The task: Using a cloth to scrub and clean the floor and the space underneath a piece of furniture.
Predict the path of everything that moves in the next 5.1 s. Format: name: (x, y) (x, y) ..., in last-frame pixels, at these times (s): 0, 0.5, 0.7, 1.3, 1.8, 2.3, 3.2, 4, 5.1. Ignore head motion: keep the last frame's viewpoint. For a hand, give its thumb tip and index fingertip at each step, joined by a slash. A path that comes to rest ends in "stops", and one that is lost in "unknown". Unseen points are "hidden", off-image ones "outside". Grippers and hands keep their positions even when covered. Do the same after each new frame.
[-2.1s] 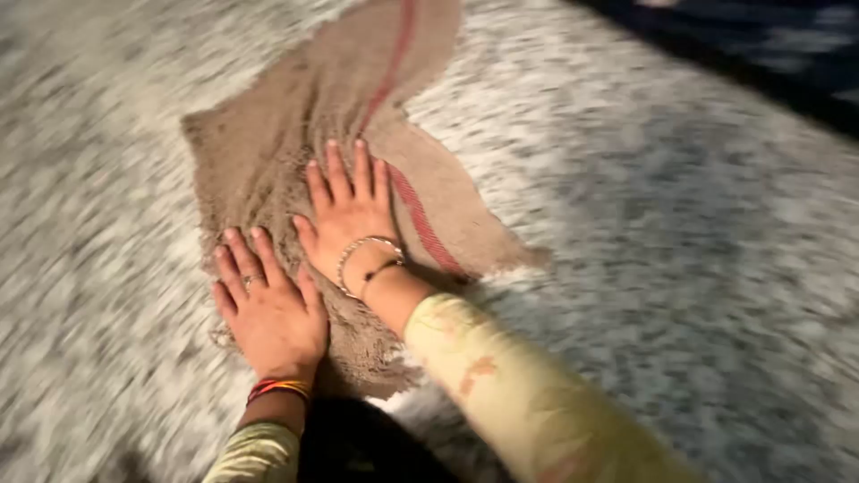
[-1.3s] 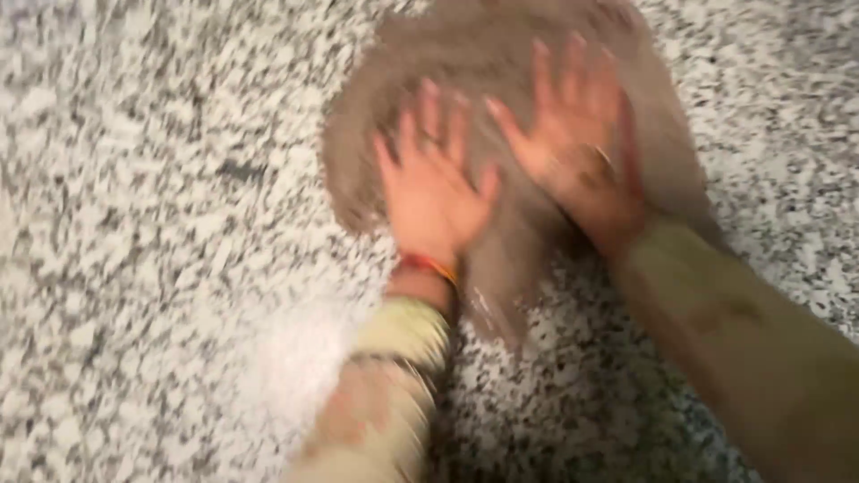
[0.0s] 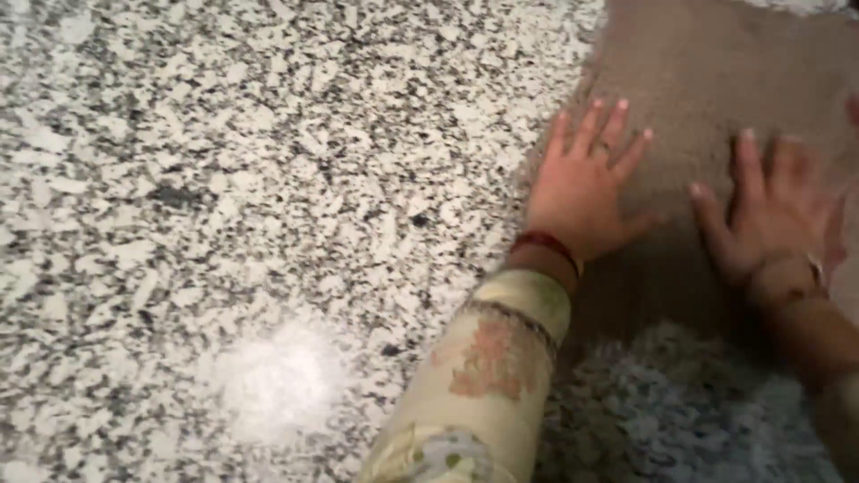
brown cloth with red stripe: (705, 148) (158, 140) outside (425, 209) (721, 178) (133, 101) (544, 210) (190, 103) (269, 127)
left hand: (659, 217)/(642, 124) (77, 186)/outside outside (440, 266)/(397, 197) (695, 208)/(689, 132) (76, 157)/outside (568, 293)/(527, 225) (122, 118)/(30, 54) (292, 200)/(214, 151)
right hand: (702, 190)/(754, 134) (103, 153)/(110, 64) outside (473, 242)/(481, 175) (722, 164)/(782, 133) (108, 125)/(119, 39) (599, 285)/(614, 217) (152, 81)/(182, 22) (305, 150)/(311, 72)

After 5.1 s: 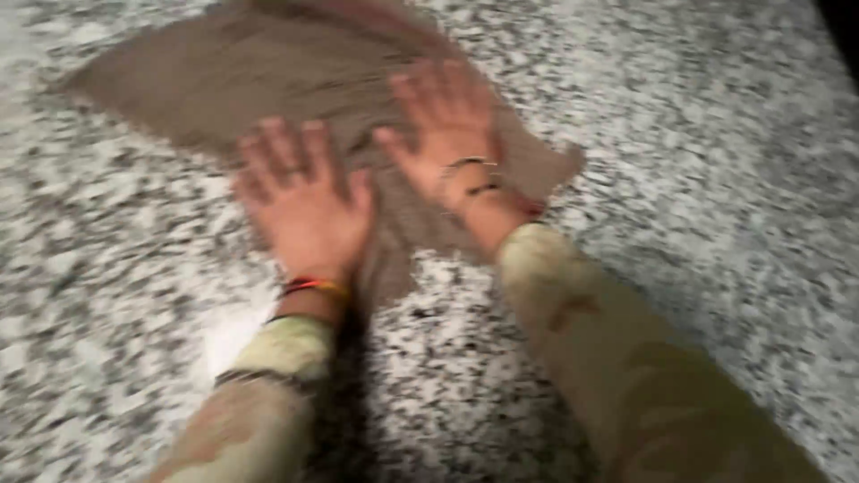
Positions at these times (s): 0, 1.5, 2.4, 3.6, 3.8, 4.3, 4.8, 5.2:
brown cloth with red stripe: (356, 114) (222, 201) outside outside outside outside outside (21, 106)
left hand: (361, 178)/(307, 125) (123, 278)/(131, 150) outside outside unknown
right hand: (380, 139)/(399, 77) (167, 256)/(222, 185) outside outside unknown

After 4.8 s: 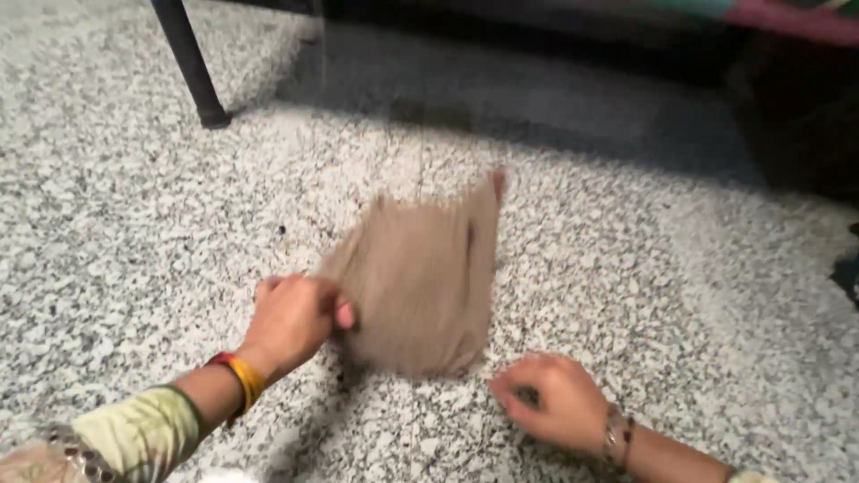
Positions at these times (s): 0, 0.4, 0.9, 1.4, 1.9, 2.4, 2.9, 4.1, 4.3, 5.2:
brown cloth with red stripe: (416, 282) (401, 335) (607, 272) (698, 374) (251, 350) (160, 331) (527, 310) outside outside outside
left hand: (338, 304)/(352, 311) (403, 349)/(367, 328) (596, 301)/(590, 271) (673, 369)/(667, 343) (172, 433)/(214, 401) (173, 318)/(112, 314) (542, 313)/(513, 273) outside outside outside
right hand: (504, 383)/(493, 363) (385, 346)/(381, 309) (604, 266)/(627, 251) (697, 369)/(716, 369) (225, 431)/(216, 379) (165, 362)/(168, 310) (511, 336)/(536, 305) outside outside outside

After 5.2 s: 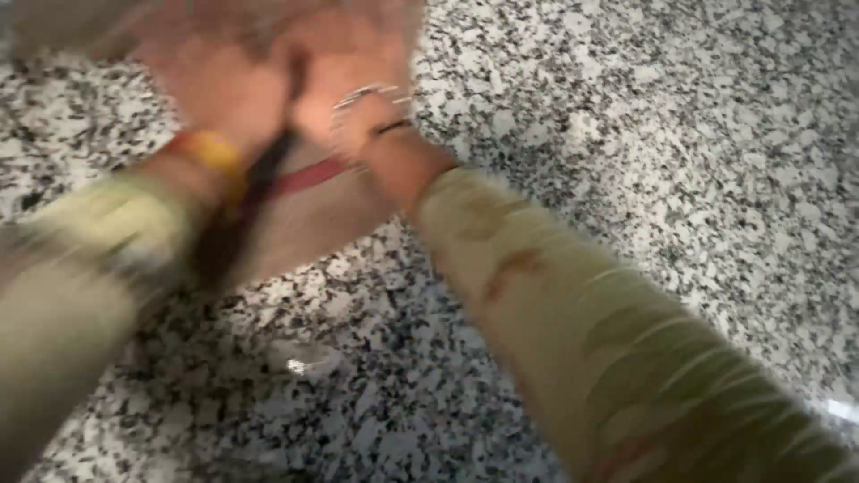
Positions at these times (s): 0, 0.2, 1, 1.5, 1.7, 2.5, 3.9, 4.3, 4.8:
brown cloth with red stripe: (275, 94) (587, 71) (397, 171) (668, 50) (765, 147) outside outside outside outside
left hand: (301, 52)/(237, 15) (597, 86)/(569, 26) (396, 199)/(345, 105) (689, 75)/(630, 3) (812, 212)/(762, 133) outside outside outside outside
right hand: (298, 69)/(300, 34) (570, 108)/(607, 60) (379, 212)/(391, 124) (649, 88)/(674, 25) (749, 237)/(775, 168) outside outside outside outside

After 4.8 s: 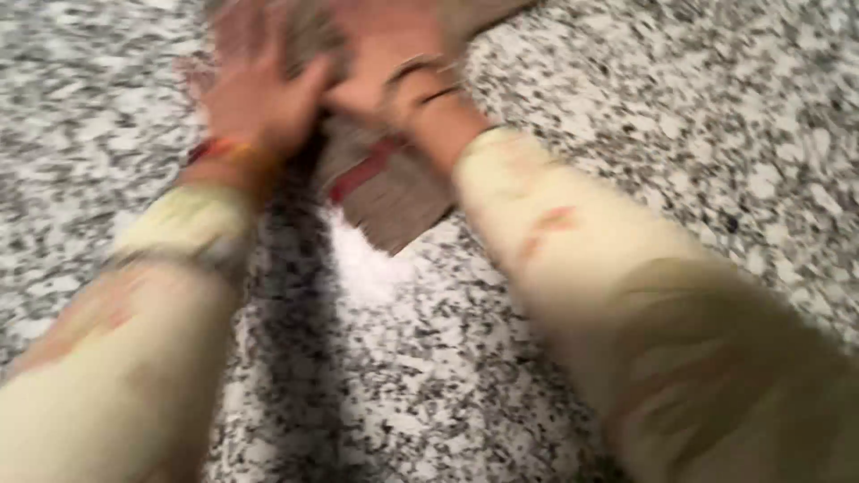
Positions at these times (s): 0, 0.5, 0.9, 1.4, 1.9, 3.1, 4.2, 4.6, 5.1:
brown cloth with red stripe: (369, 81) (8, 474) (381, 242) (783, 398) outside (379, 138) (621, 299) (245, 432) outside
left hand: (332, 71)/(276, 10) outside (438, 275)/(356, 214) outside/(742, 411) outside (349, 113)/(317, 66) (623, 390)/(590, 312) outside/(158, 436) outside
right hand: (324, 91)/(331, 13) outside (425, 288)/(410, 201) outside/(794, 430) outside (343, 131)/(338, 63) (615, 412)/(642, 325) outside/(208, 405) outside

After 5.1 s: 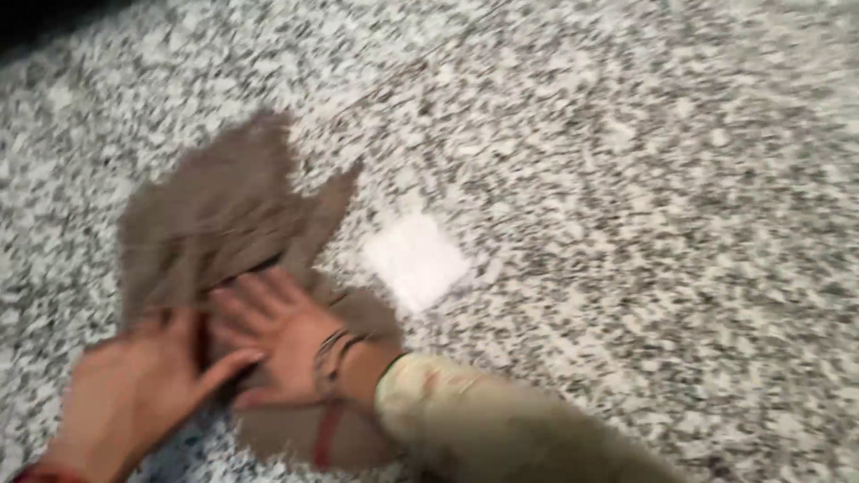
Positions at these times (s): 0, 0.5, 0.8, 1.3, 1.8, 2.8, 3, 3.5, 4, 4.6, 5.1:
brown cloth with red stripe: (242, 275) (434, 156) (693, 277) (366, 250) outside (247, 90) (116, 118) (62, 117) outside (275, 49) outside
left hand: (258, 357)/(196, 326) (478, 189)/(443, 130) (690, 364)/(680, 291) (345, 255)/(310, 222) outside (255, 150)/(198, 99) (172, 165)/(86, 145) (165, 134)/(86, 126) outside (249, 139)/(224, 76) outside
right hand: (248, 401)/(219, 317) (446, 201)/(459, 138) (640, 353)/(700, 308) (331, 329)/(352, 251) (35, 407)/(19, 334) (232, 142)/(226, 83) (155, 163)/(118, 107) (145, 120)/(114, 94) outside (262, 116)/(280, 74) outside

